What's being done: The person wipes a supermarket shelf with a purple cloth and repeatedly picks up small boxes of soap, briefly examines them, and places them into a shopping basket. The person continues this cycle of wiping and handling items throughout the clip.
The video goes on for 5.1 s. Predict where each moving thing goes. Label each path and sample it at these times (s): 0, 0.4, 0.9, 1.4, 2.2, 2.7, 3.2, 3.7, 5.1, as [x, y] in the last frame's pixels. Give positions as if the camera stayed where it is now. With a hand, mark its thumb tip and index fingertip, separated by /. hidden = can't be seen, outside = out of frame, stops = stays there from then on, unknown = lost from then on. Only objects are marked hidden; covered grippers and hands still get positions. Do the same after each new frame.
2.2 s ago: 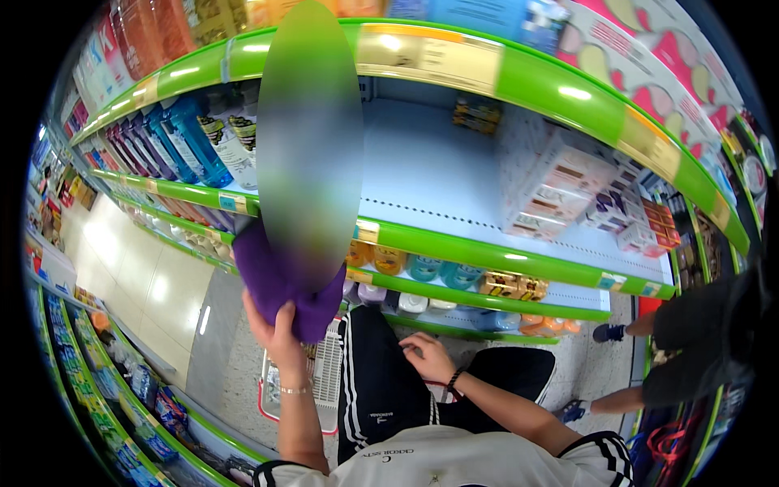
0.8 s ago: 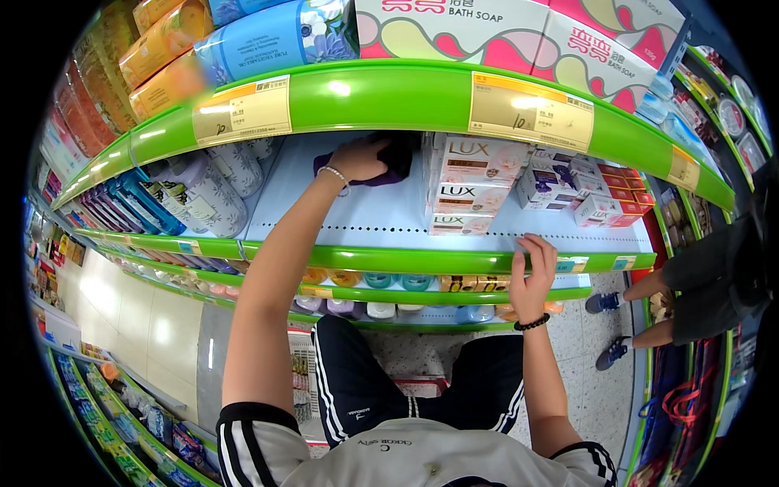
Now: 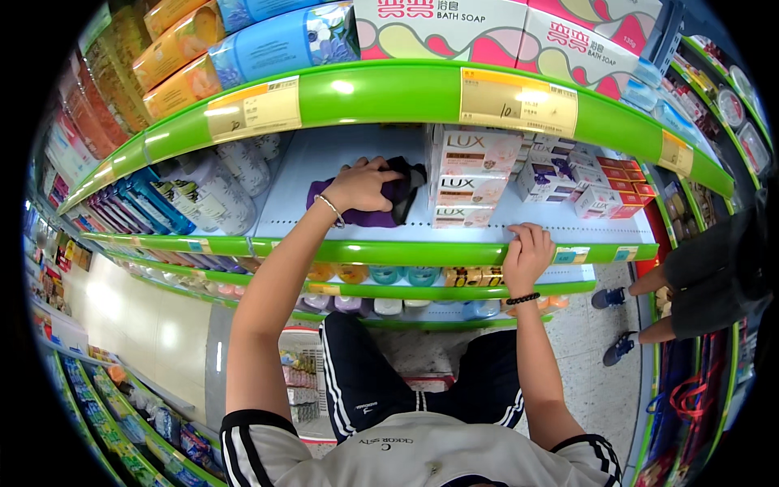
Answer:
purple cloth: [375, 198] [371, 207] [313, 214] [295, 354] [320, 332] [329, 340] [324, 330] [307, 332] [328, 329]
left hand: [384, 206]/[397, 176] [414, 229]/[405, 193] [342, 227]/[325, 203] [278, 334]/[276, 338] [315, 339]/[313, 341] [323, 366]/[327, 368] [330, 333]/[311, 325] [305, 339]/[297, 339] [331, 339]/[311, 324]
right hand: [516, 238]/[513, 230] [517, 235]/[512, 229] [520, 232]/[515, 224] [549, 225]/[542, 215] [566, 222]/[559, 214] [570, 228]/[564, 218] [570, 229]/[564, 220] [567, 231]/[561, 222] [556, 233]/[550, 223]

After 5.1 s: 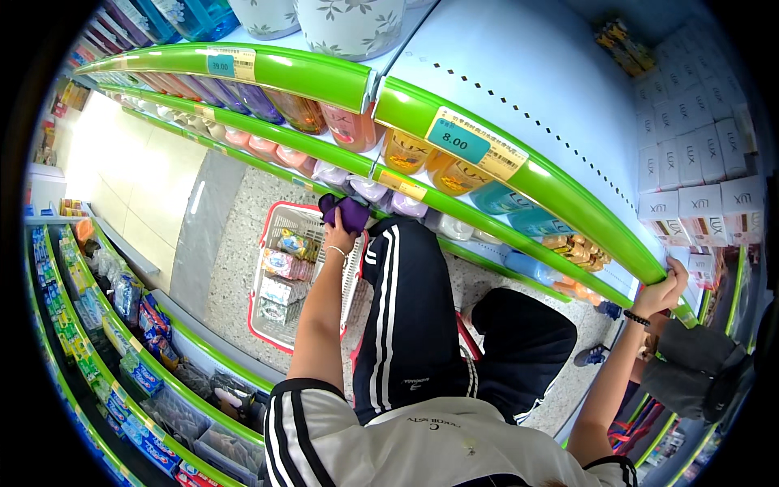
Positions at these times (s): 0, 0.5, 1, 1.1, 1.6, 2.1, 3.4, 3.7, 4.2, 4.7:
yellow-green soap box: [628, 43] [628, 43] hidden hidden hidden [633, 280] [553, 357] [503, 348] [414, 335] [311, 249]
left hand: [354, 233]/[335, 207] [348, 220]/[333, 204] [610, 61]/[606, 19] [610, 54]/[610, 17] [595, 50]/[597, 10] [586, 281]/[643, 228] [523, 376]/[535, 307] [473, 355]/[488, 323] [415, 356]/[395, 306] [332, 246]/[324, 256]
right hand: [672, 273]/[671, 260] [663, 268]/[661, 258] [654, 262]/[654, 253] [654, 264]/[655, 255] [653, 265]/[655, 256] [660, 275]/[662, 266] [561, 339]/[557, 307] [536, 318]/[507, 302] [422, 301]/[414, 276] [375, 280]/[374, 265]

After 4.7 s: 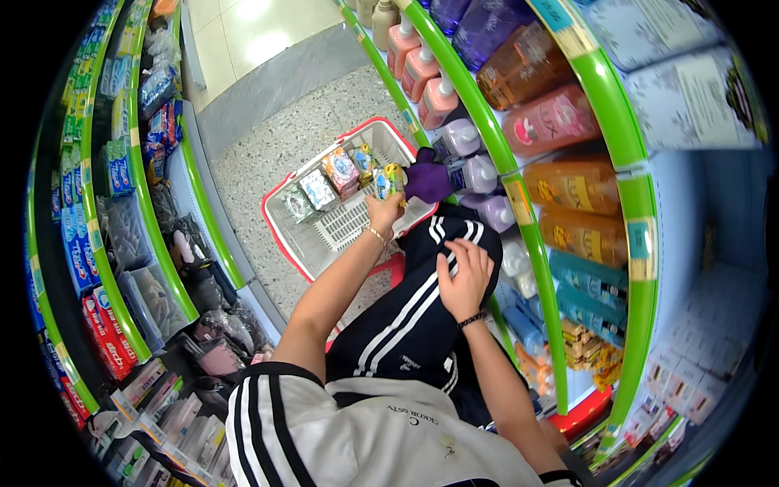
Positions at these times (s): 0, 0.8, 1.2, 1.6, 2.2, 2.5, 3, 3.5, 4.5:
purple cloth: [427, 178] [427, 178] [427, 178] [432, 177] [464, 185] [732, 364] [690, 312] [696, 292] [693, 266]
yellow-green soap box: [388, 183] [365, 162] [362, 155] stops
left hand: [402, 193]/[384, 194] [384, 161]/[370, 184] [380, 157]/[365, 182] [431, 170]/[410, 175] [433, 177]/[418, 159] [631, 264]/[657, 219] [656, 294]/[667, 264] [645, 260]/[672, 234] [675, 257]/[683, 245]
right hand: [443, 256]/[452, 243] [445, 257]/[446, 247] [449, 261]/[446, 248] [448, 257]/[444, 246] [441, 264]/[439, 257] [475, 308]/[473, 299] [505, 349]/[506, 341] [534, 352]/[537, 343] [621, 391]/[626, 386]

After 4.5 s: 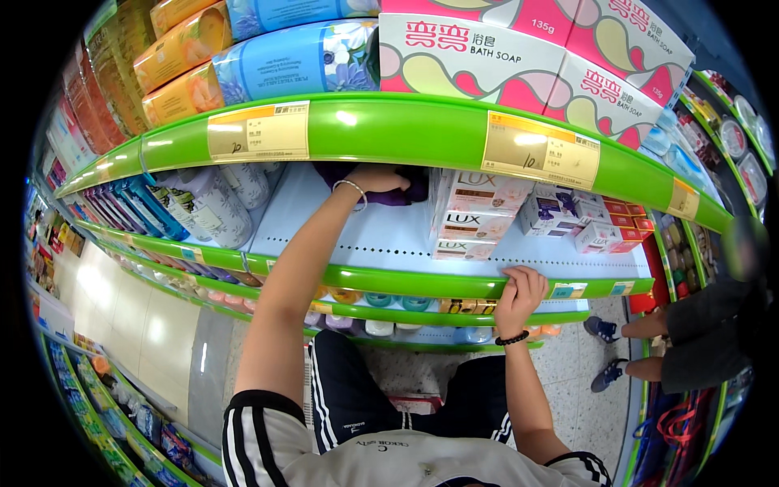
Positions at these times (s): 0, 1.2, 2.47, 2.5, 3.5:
purple cloth: [380, 185] [353, 241] [293, 365] [293, 362] [308, 342]
left hand: [402, 188]/[406, 169] [393, 251]/[395, 225] [302, 366]/[308, 363] [301, 363]/[306, 360] [321, 355]/[307, 342]
right hand: [511, 280]/[507, 273] [512, 275]/[507, 270] [536, 273]/[534, 261] stops

